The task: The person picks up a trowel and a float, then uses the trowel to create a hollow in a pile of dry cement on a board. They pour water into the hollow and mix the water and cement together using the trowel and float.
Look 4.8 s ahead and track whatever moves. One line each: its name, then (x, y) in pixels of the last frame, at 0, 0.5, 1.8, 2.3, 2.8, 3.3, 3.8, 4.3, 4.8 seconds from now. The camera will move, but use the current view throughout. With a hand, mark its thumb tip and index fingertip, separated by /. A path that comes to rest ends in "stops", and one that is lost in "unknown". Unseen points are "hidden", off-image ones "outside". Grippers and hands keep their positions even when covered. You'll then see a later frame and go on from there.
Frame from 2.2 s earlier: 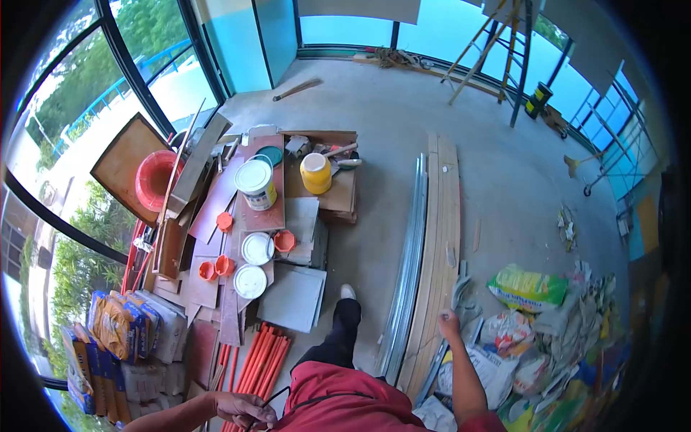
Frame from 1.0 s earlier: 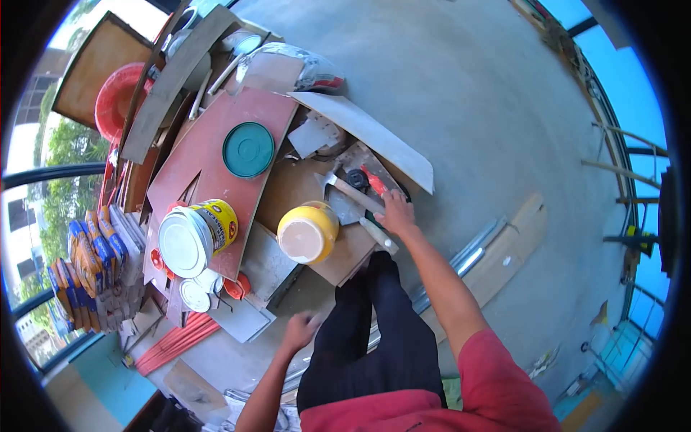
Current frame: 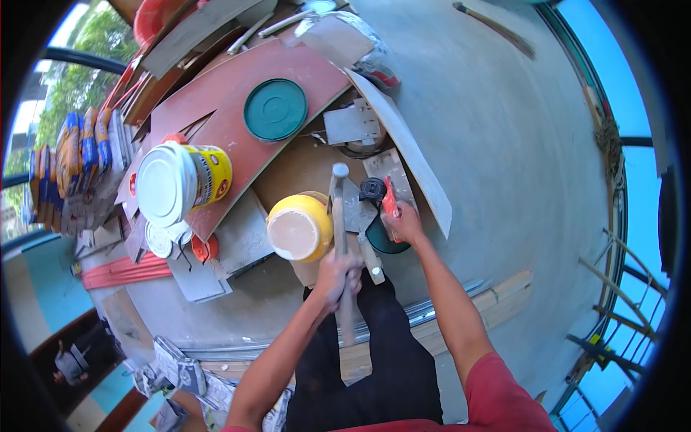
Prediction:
claw hammer with wooden handle: (341, 243) (354, 267) (344, 299) (367, 237) hidden hidden hidden hidden hidden
rectangular metal float with red handle: (390, 194) (394, 212) (386, 188) (434, 200) (160, 356) (99, 376) (92, 353) (87, 352) (80, 346)
pointed trowel with wooden handle: (360, 219) (360, 219) (357, 196) (384, 201) (170, 321) (127, 384) (108, 363) (93, 357) (89, 351)
left hand: (360, 258)/(351, 260) (372, 277)/(367, 267) (358, 319)/(351, 315) (378, 257)/(363, 247) (201, 379)/(210, 373) (139, 403)/(142, 404) (110, 374)/(112, 374) (96, 366)/(99, 366) (81, 349)/(86, 350)
right hand: (385, 217)/(394, 209) (379, 246)/(396, 234) (376, 235)/(395, 209) (418, 267)/(433, 232) (195, 397)/(187, 383) (109, 385)/(102, 375) (95, 356)/(92, 352) (89, 354)/(87, 351) (80, 349)/(83, 348)

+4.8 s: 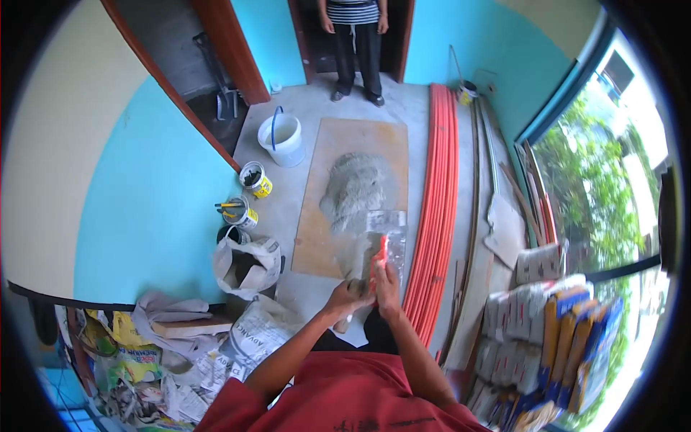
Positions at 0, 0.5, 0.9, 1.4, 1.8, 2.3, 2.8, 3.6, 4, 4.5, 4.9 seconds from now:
rectangular metal float with red handle: (384, 247) (315, 194) (338, 193) (359, 178) (345, 206) (334, 193) (332, 215) (345, 261) stops
pointed trowel with wooden handle: (355, 265) (328, 187) (329, 176) (357, 166) (348, 197) (340, 191) (345, 160) (374, 173) (374, 172) (370, 173) (367, 169)
left hand: (374, 297)/(363, 289) (344, 211)/(337, 209) (353, 189)/(354, 190) (376, 183)/(375, 174) (364, 209)/(364, 207) (349, 199)/(345, 194) (345, 224)/(345, 225) (351, 262)/(348, 269) stops
right hand: (378, 263)/(373, 261) (327, 192)/(319, 202) (359, 180)/(360, 193) (368, 171)/(373, 179) (353, 194)/(355, 203) (336, 190)/(334, 197) (351, 168)/(347, 168) (392, 167)/(393, 167) (390, 171)/(391, 165) (382, 172)/(381, 166) (377, 168)/(377, 162)

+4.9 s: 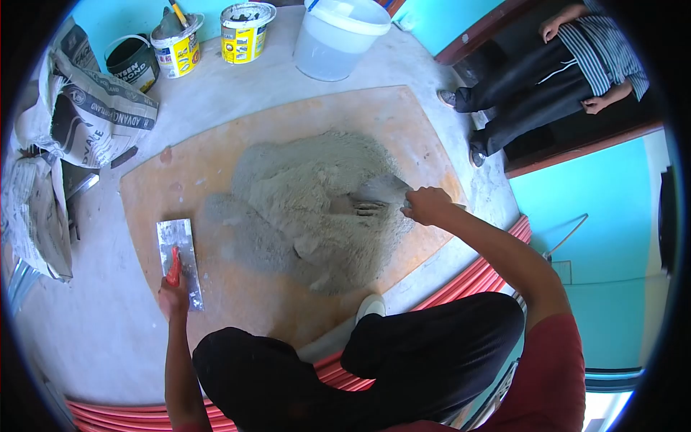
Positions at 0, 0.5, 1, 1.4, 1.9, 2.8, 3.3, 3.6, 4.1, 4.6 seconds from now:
rectangular metal float with red handle: (178, 265) (178, 264) (176, 265) (177, 266) (177, 265) (178, 265) (177, 265) (166, 273) stops
pointed trowel with wooden handle: (387, 192) (397, 189) (359, 220) (332, 238) (320, 249) (301, 219) (271, 241) (297, 243) (329, 235) (344, 238)
left hand: (183, 273)/(172, 277) (183, 274)/(171, 278) (183, 276)/(171, 279) (182, 277)/(171, 280) (183, 274)/(173, 278) (183, 277)/(172, 280) (182, 276)/(170, 279) (172, 279)/(164, 286) stops
right hand: (405, 212)/(415, 204) (416, 217)/(426, 208) (349, 260)/(357, 263) (312, 277)/(323, 282) (314, 296)/(323, 296) (260, 246)/(275, 251) (259, 291)/(271, 276) (332, 287)/(325, 263) (375, 263)/(370, 248) (401, 239)/(377, 229)

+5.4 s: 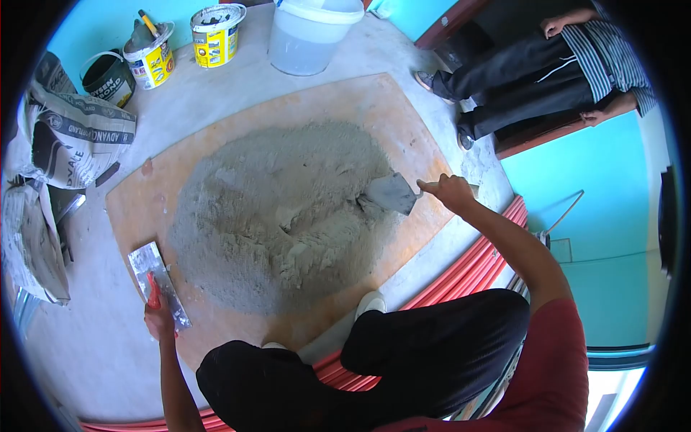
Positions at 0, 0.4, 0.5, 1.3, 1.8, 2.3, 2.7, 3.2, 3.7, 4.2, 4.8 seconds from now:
pointed trowel with wooden handle: (393, 194) (405, 185) (392, 196) (388, 177) (378, 191) (312, 198) (251, 210) (248, 233) (256, 266) (271, 247) (277, 248)
right hand: (442, 188)/(419, 182) (450, 199)/(436, 182) (445, 213)/(430, 194) (421, 184)/(414, 172) (394, 214)/(395, 200) (327, 229)/(327, 215) (276, 240)/(277, 224) (291, 238)/(272, 229) (302, 255)/(281, 251) (320, 227)/(305, 214) (314, 228)/(301, 218)

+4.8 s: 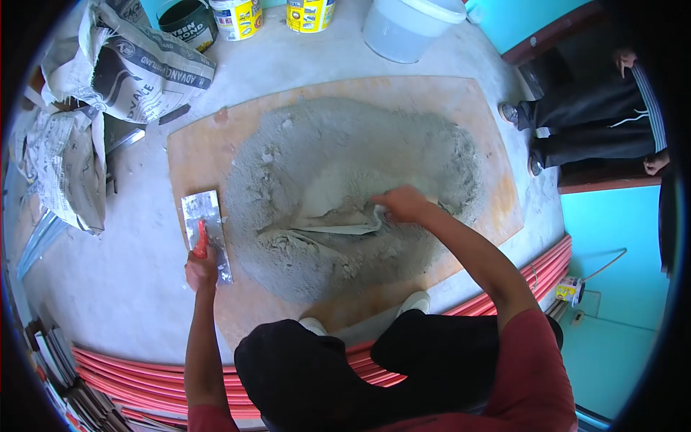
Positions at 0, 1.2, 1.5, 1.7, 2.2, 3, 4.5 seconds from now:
pointed trowel with wooden handle: (345, 227) (414, 181) (434, 185) (441, 188) (439, 187) (440, 208) (395, 160)
right hand: (388, 216)/(378, 202) (446, 204)/(446, 185) (456, 212)/(461, 195) (458, 219)/(462, 214) (447, 210)/(445, 217) (424, 219)/(416, 225) (374, 175)/(377, 181)

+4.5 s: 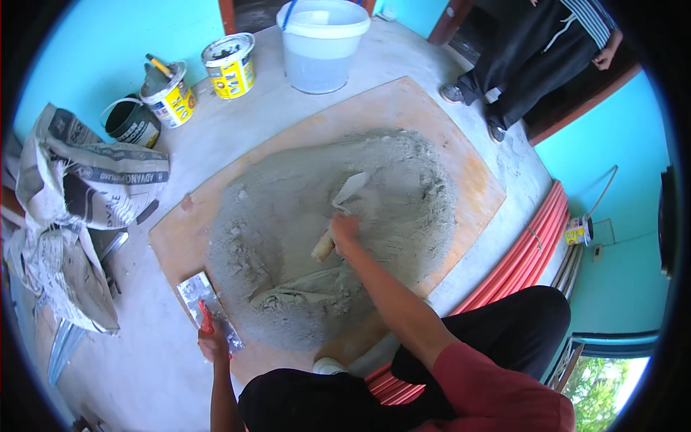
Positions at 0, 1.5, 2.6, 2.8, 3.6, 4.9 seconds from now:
pointed trowel with wooden handle: (349, 191) (329, 221) (382, 217) (379, 221) (403, 178) (345, 191)
right hand: (334, 213)/(340, 216) (364, 239)/(369, 232) (426, 227)/(424, 214) (423, 228)/(421, 216) (439, 187)/(437, 177) (382, 199)/(379, 188)

